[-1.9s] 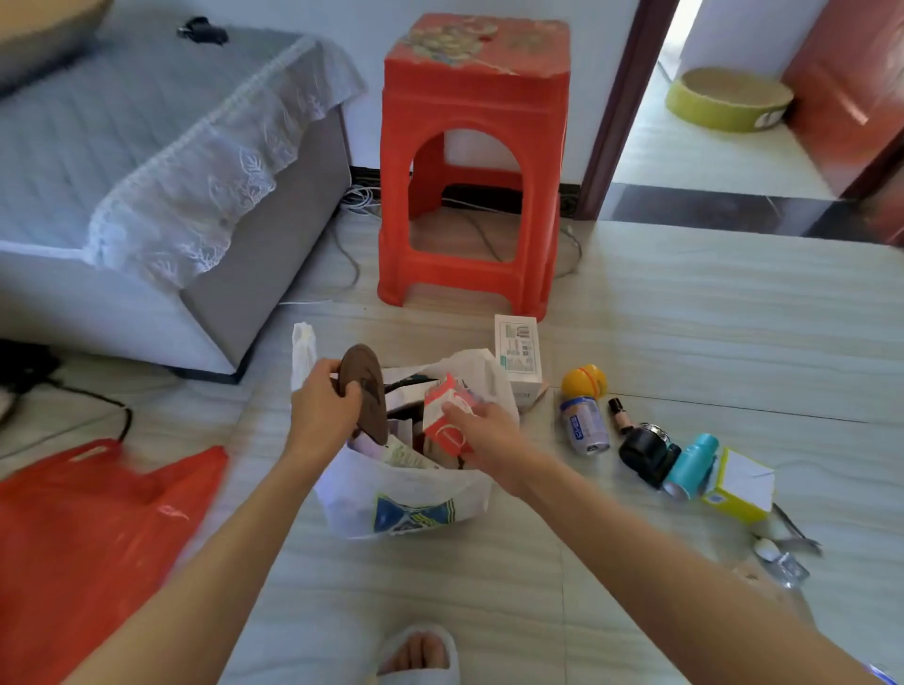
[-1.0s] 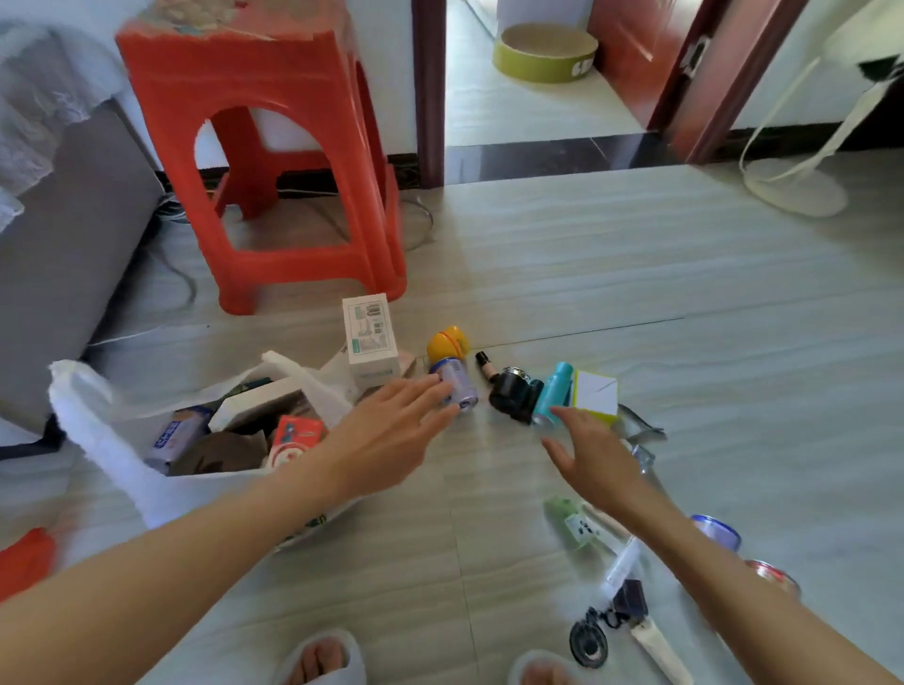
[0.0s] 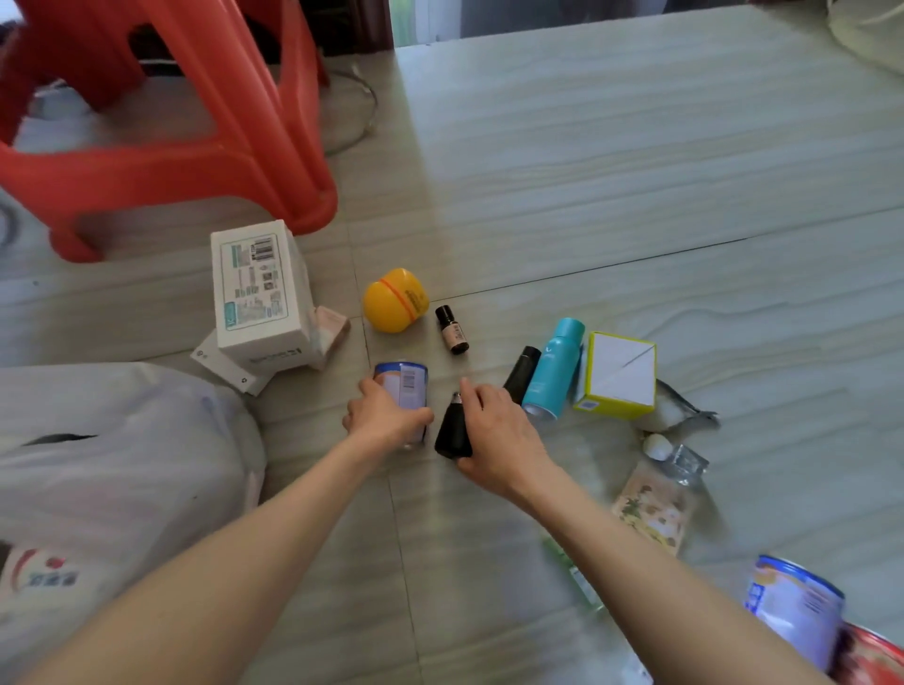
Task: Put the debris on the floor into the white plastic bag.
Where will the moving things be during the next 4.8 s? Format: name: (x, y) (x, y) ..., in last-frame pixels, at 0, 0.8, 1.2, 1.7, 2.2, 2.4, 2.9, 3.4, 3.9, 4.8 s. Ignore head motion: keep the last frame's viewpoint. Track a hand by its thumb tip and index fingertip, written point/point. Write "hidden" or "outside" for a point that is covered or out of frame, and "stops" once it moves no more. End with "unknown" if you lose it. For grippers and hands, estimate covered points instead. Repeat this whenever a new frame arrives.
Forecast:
white plastic bag: (113, 487) (113, 487) (113, 487) (113, 487) (138, 546) (148, 547) (171, 529) (149, 542) (141, 535) (154, 503)
lavender can with blue rim: (403, 395) outside outside outside outside outside outside outside stops
black jar with silver rim: (458, 425) outside outside outside outside outside stops
right hand: (456, 444)/(461, 369) outside outside outside (83, 637)/(64, 623) (92, 661)/(46, 658) outside outside outside outside

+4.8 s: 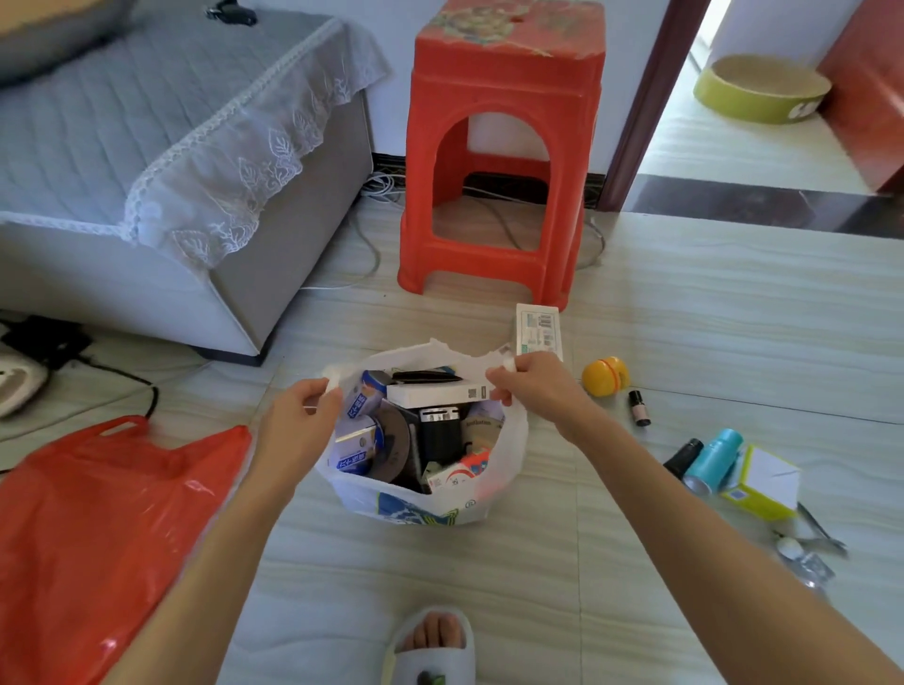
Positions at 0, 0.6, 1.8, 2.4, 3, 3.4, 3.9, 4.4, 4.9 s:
small green packet: (708, 593) (708, 593) (672, 626) (655, 648) (661, 613) (610, 432) (389, 405) hidden hidden
translucent white plastic stick: hidden hidden (737, 684) outside (752, 652) (747, 477) (454, 322) hidden hidden
black keychain with round pendant: hidden hidden outside outside outside (740, 483) (435, 363) hidden hidden
left hand: (336, 386)/(333, 377) (521, 406)/(520, 342) (641, 641)/(669, 619) (663, 646)/(664, 620) (676, 622)/(682, 591) (639, 458)/(649, 407) (389, 417)/(383, 382) (398, 428)/(396, 400) (656, 479)/(660, 418)
right hand: (491, 368)/(495, 394) (599, 408)/(612, 337) (747, 666)/outside outside (747, 658)/(765, 656) (713, 488)/(719, 483) (427, 351)/(432, 346) (432, 428)/(445, 383) (756, 487)/(771, 424)

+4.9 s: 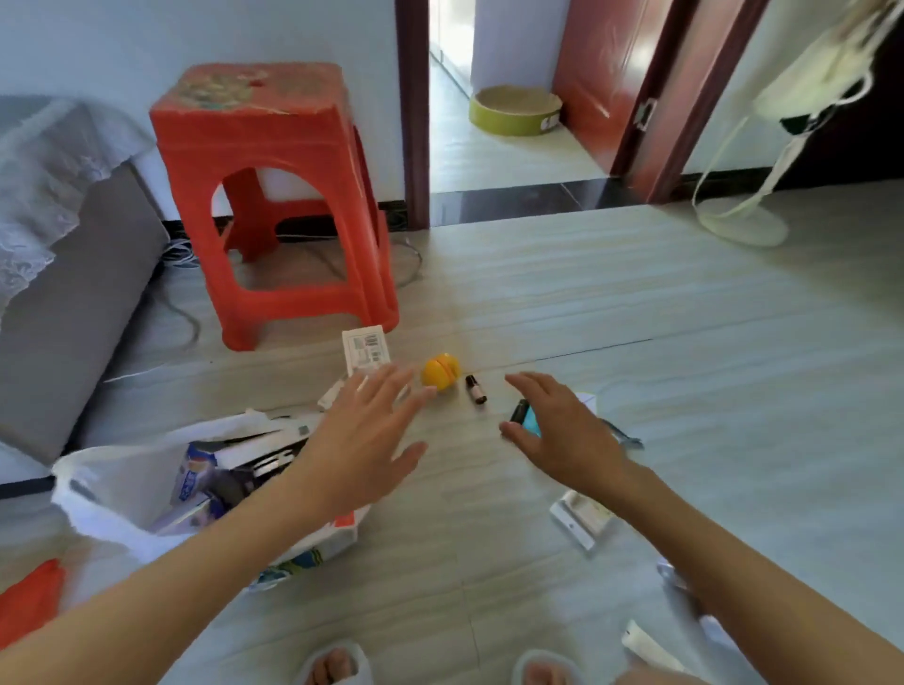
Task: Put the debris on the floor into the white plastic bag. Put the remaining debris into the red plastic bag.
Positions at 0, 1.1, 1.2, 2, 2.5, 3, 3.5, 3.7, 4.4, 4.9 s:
white plastic bag: (198, 494) (198, 494) (198, 494) (198, 494) (198, 494) (229, 501) (197, 495) (154, 498) (159, 545) (159, 545)
flat pink packet: (583, 514) (549, 520) (546, 519) (414, 372) (179, 503) (160, 541) (160, 541) (172, 542) (176, 534) (187, 524)
lavender can with blue rim: hidden (652, 539) (647, 542) (495, 408) (223, 461) (183, 487) (201, 508) (186, 521) (205, 530) (218, 537)
left hand: (424, 442)/(423, 392) (556, 555)/(535, 515) (556, 552)/(525, 502) (381, 369)/(375, 355) (139, 501)/(129, 483) (125, 511)/(115, 519) (87, 526)/(97, 508) (65, 477)/(85, 458) (28, 514)/(0, 489) outside
right hand: (498, 420)/(502, 369) (634, 555)/(676, 523) (632, 556)/(672, 525) (489, 411)/(499, 406) (218, 481)/(250, 435) (184, 506)/(195, 451) (192, 536)/(204, 478) (156, 581)/(190, 543) (162, 556)/(177, 544) outside/(152, 641)

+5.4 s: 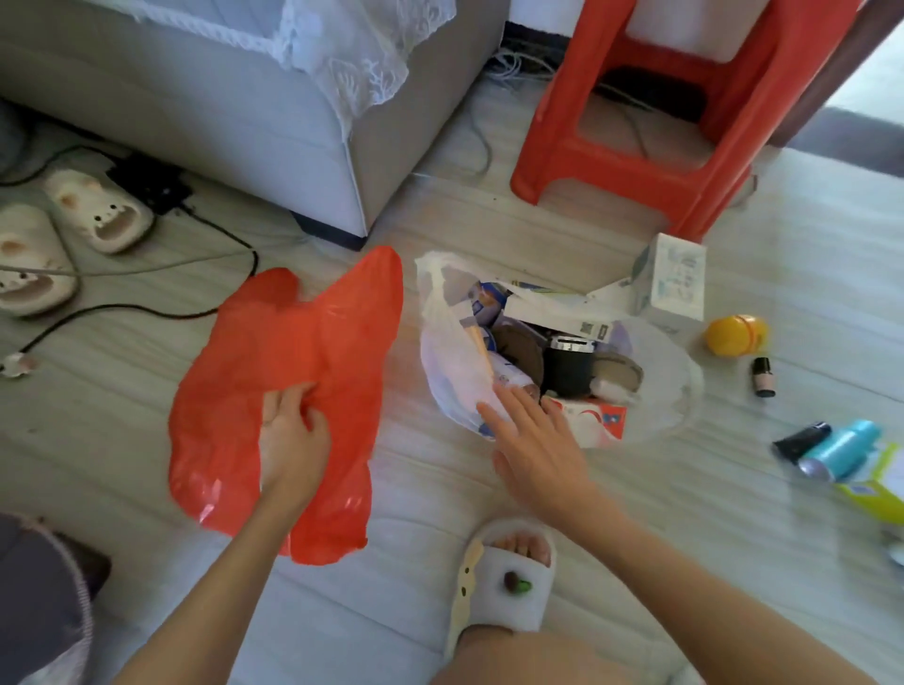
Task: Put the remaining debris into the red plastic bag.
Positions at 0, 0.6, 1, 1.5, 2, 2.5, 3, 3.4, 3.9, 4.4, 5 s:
red plastic bag: (290, 403) hidden hidden outside outside outside outside outside outside outside outside
left hand: (305, 409)/(305, 380) outside outside outside outside outside outside outside outside outside outside

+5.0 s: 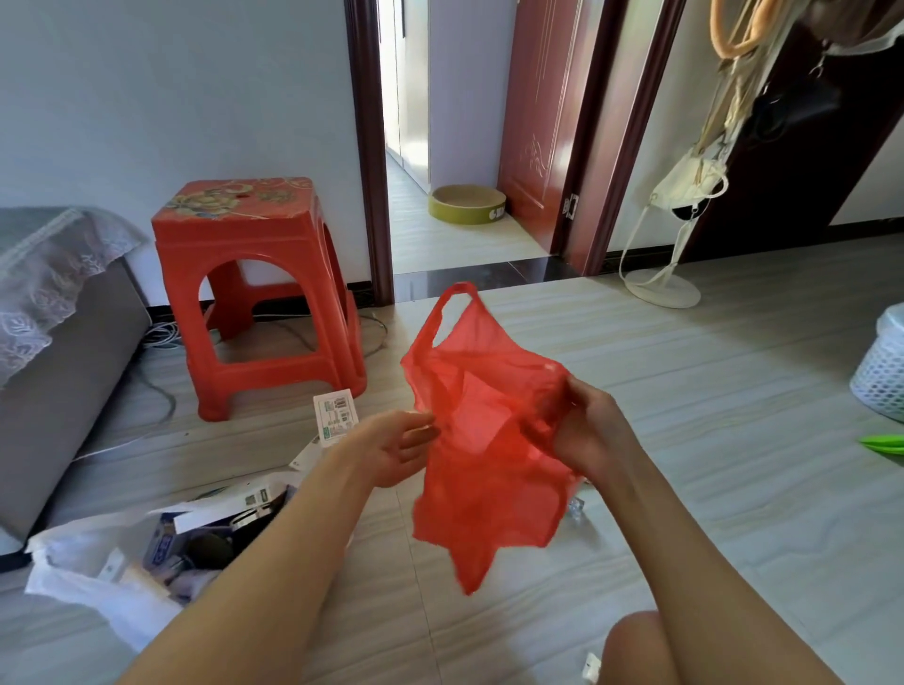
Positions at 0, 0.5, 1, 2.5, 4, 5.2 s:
red plastic bag: (487, 438) (463, 411) (437, 466) (467, 495) (481, 532) (472, 533)
left hand: (441, 421)/(442, 424) (336, 400)/(341, 390) (287, 412)/(293, 388) (383, 397)/(387, 399) (362, 431)/(361, 434) (473, 628)/(484, 580)
right hand: (549, 383)/(541, 377) (621, 433)/(620, 413) (609, 448)/(628, 441) (527, 406)/(531, 405) (576, 433)/(568, 419) (510, 519)/(510, 482)

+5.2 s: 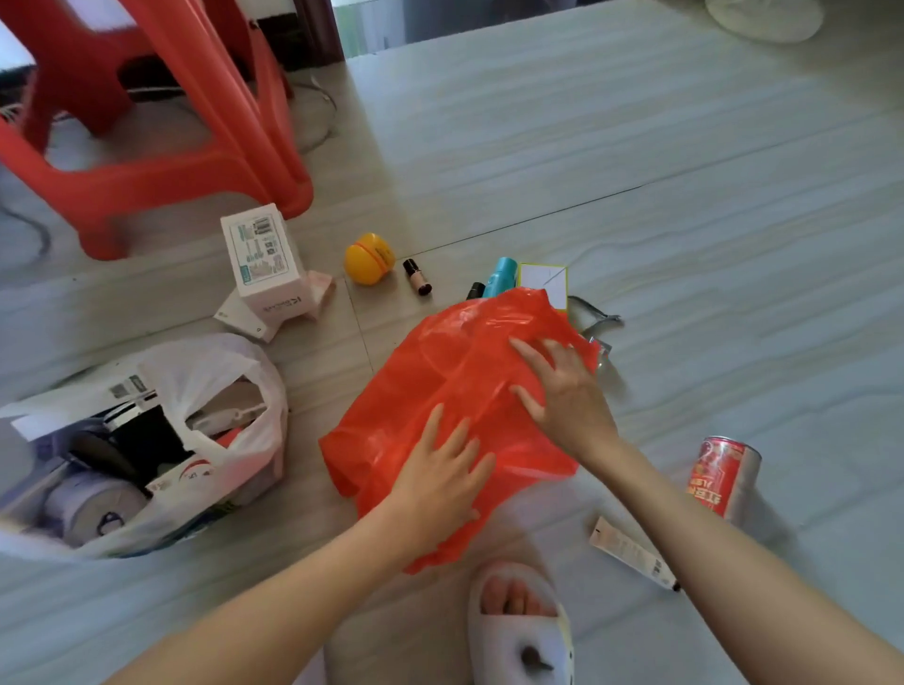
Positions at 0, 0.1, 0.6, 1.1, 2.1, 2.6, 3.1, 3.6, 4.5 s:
red plastic bag: (459, 410) (446, 399) (423, 378) (389, 366) (394, 377) (394, 392) (391, 399) (411, 416) (433, 406)
left hand: (460, 525)/(475, 465) (439, 527)/(468, 450) (431, 467)/(431, 478) (420, 429)/(417, 425) (347, 384)/(352, 349) (369, 364)/(359, 360) (365, 361)/(372, 345) (376, 310)/(378, 317) (360, 348)/(364, 345)
right hand: (513, 390)/(514, 340) (502, 383)/(496, 325) (465, 335)/(471, 275) (473, 449)/(433, 400) (458, 373)/(466, 309) (429, 314)/(412, 291) (434, 332)/(411, 294) (438, 319)/(430, 314) (483, 315)/(481, 312)

